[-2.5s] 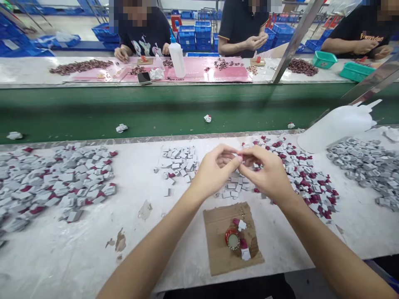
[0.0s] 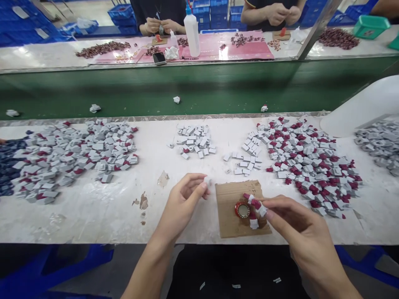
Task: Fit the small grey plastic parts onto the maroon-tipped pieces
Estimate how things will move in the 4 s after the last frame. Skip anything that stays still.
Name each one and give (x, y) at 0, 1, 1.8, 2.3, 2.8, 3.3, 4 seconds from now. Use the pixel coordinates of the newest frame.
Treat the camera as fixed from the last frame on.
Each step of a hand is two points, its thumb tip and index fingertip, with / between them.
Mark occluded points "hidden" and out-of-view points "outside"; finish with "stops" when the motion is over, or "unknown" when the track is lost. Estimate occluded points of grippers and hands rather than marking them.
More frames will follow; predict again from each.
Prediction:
maroon-tipped grey piece: (259, 207) (264, 176) (255, 185) (202, 105) (200, 95) (189, 103) (189, 103)
small grey plastic part: (207, 181) (245, 180) (247, 189) (200, 113) hidden hidden hidden
maroon-tipped grey piece: (264, 109) (264, 109) (264, 109) (216, 108) (236, 121) (275, 177) (256, 215)
left hand: (209, 181)/(207, 180) (254, 183)/(256, 182) (256, 192)/(260, 190) (202, 118)/(201, 115) (204, 110)/(204, 106) (200, 135)/(204, 134) (229, 182)/(226, 176)
right hand: (264, 209)/(261, 207) (267, 182)/(266, 179) (257, 191)/(254, 190) (218, 112)/(216, 105) (242, 121)/(233, 121) (276, 179)/(272, 176) (259, 220)/(254, 213)

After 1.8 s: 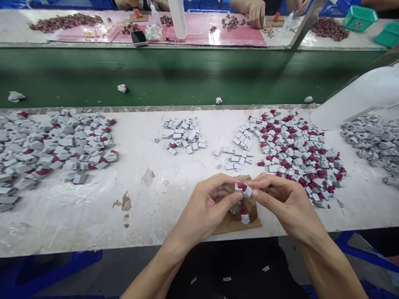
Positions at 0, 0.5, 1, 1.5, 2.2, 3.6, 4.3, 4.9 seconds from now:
maroon-tipped grey piece: (246, 190) (182, 81) (178, 72) (52, 98) stops
small grey plastic part: (238, 187) (187, 105) hidden hidden hidden hidden hidden hidden
maroon-tipped grey piece: (219, 100) (205, 98) (223, 108) (269, 174) (247, 218) (259, 191) (214, 131) (200, 91)
small grey plastic part: hidden hidden hidden hidden (212, 176) (247, 184) (224, 148) hidden
maroon-tipped grey piece: (309, 100) (309, 100) (309, 100) (309, 100) (309, 100) (309, 100) (309, 100) (216, 101)
left hand: (247, 190)/(251, 187) (189, 110)/(188, 107) (192, 101)/(192, 97) (188, 130)/(192, 129) (219, 180)/(215, 174) (256, 187)/(256, 185) (231, 151)/(231, 150) (200, 99)/(198, 97)
right hand: (248, 189)/(245, 188) (207, 104)/(205, 96) (233, 114)/(224, 114) (268, 176)/(264, 173) (250, 218)/(245, 210) (264, 188)/(261, 183) (230, 151)/(228, 148) (211, 102)/(211, 101)

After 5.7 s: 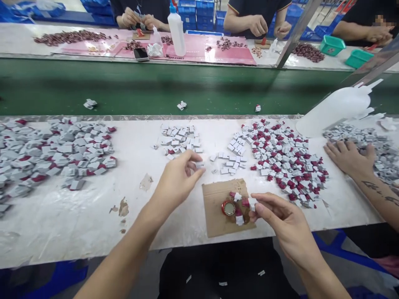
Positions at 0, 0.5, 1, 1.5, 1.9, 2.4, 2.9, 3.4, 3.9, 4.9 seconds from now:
maroon-tipped grey piece: (250, 203) (239, 216) (238, 213) (253, 182) (241, 177) (226, 175) (178, 98) (190, 96) (172, 100) (172, 100)
small grey plastic part: (199, 164) (194, 188) (198, 190) (230, 178) (233, 178) (228, 179) (178, 107) hidden hidden hidden
maroon-tipped grey piece: (258, 108) (258, 108) (258, 108) (258, 108) (258, 108) (258, 108) (199, 107) (228, 136) (242, 191) (236, 212)
left hand: (202, 166)/(200, 163) (191, 190)/(195, 190) (199, 192)/(202, 191) (235, 181)/(233, 177) (240, 180)/(239, 177) (234, 183)/(235, 180) (182, 113)/(181, 109) (195, 112)/(195, 109) (187, 135)/(193, 135) (217, 181)/(218, 178)
right hand: (252, 203)/(249, 198) (243, 215)/(239, 211) (242, 213)/(238, 210) (257, 182)/(252, 181) (250, 177)/(247, 177) (240, 181)/(235, 180) (195, 107)/(201, 103) (223, 141)/(229, 139) (246, 195)/(243, 190) (243, 217)/(237, 214)

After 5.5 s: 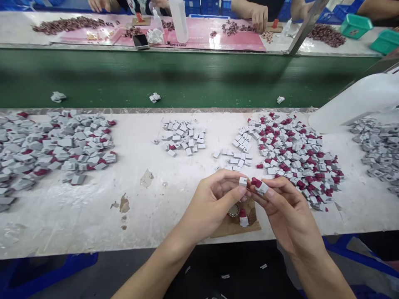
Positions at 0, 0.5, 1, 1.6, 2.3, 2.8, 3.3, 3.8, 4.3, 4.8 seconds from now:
maroon-tipped grey piece: (259, 185) (248, 184) (239, 154) (211, 95) (100, 93) stops
small grey plastic part: (243, 182) (241, 183) (233, 155) hidden hidden hidden hidden hidden hidden hidden
maroon-tipped grey piece: (281, 100) (281, 100) (281, 100) (244, 90) (234, 177) (239, 218) (238, 216) (251, 200) (258, 177) (246, 183)
small grey plastic part: hidden hidden hidden hidden hidden hidden (207, 183) (223, 183) (241, 177) (240, 182)
left hand: (250, 185)/(250, 181) (248, 186)/(248, 183) (241, 158)/(241, 156) (212, 102)/(212, 96) (215, 163)/(219, 160) (191, 146)/(195, 145) (209, 185)/(212, 184) (227, 187)/(228, 182) (250, 182)/(247, 175) (248, 187)/(247, 182)
right hand: (267, 186)/(265, 183) (256, 189)/(254, 185) (241, 155)/(237, 153) (238, 95)/(240, 95) (243, 181)/(240, 180) (249, 217)/(245, 215) (247, 219)/(240, 218) (257, 200)/(255, 198) (264, 181)/(264, 177) (253, 187)/(252, 185)

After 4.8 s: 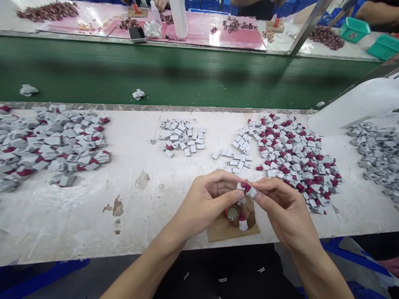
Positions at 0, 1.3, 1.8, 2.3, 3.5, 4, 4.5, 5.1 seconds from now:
maroon-tipped grey piece: (249, 189) (37, 97) stops
maroon-tipped grey piece: hidden (275, 135) (260, 187) (249, 213) (266, 197) (247, 187) (217, 123) (202, 93)
small grey plastic part: hidden hidden (206, 158) (208, 189) (242, 185) (241, 184) hidden hidden
maroon-tipped grey piece: (320, 104) (320, 104) (320, 104) (320, 104) (320, 104) (320, 104) (320, 104) (225, 89)
left hand: (250, 192)/(248, 186) (197, 129)/(203, 125) (206, 161)/(211, 159) (214, 191)/(211, 187) (250, 190)/(247, 185) (248, 188)/(247, 185) (217, 130)/(218, 129) (202, 101)/(205, 87)
right hand: (255, 191)/(253, 189) (272, 151)/(271, 149) (264, 184)/(259, 182) (252, 210)/(247, 204) (270, 191)/(270, 188) (256, 189)/(255, 188) (235, 123)/(234, 111) (224, 99)/(226, 96)

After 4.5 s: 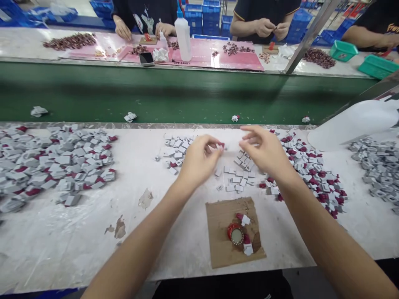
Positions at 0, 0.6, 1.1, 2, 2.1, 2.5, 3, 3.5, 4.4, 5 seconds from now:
maroon-tipped grey piece: (222, 146) (206, 113) (175, 130) stops
maroon-tipped grey piece: (236, 118) (229, 117) (243, 218) (251, 257) (250, 255) (249, 253) (277, 238) (270, 226) (218, 147) (198, 113)
small grey plastic part: hidden hidden hidden (193, 176) (195, 183) (206, 201) (242, 210) (255, 211) hidden hidden
maroon-tipped grey piece: (305, 120) (305, 120) (305, 120) (305, 120) (305, 120) (305, 120) (305, 120) (305, 120) (305, 120) (241, 142)
left hand: (221, 149)/(222, 147) (206, 119)/(209, 107) (246, 209)/(241, 210) (189, 179)/(195, 174) (193, 185)/(197, 181) (202, 202)/(207, 203) (245, 216)/(242, 210) (261, 217)/(259, 211) (218, 151)/(219, 148) (199, 127)/(201, 119)
right hand: (238, 142)/(237, 130) (227, 119)/(229, 116) (247, 212)/(240, 206) (255, 248)/(249, 251) (253, 246)/(248, 250) (253, 245)/(247, 249) (277, 224)/(275, 220) (273, 217)/(271, 212) (236, 145)/(228, 130) (239, 141)/(235, 140)

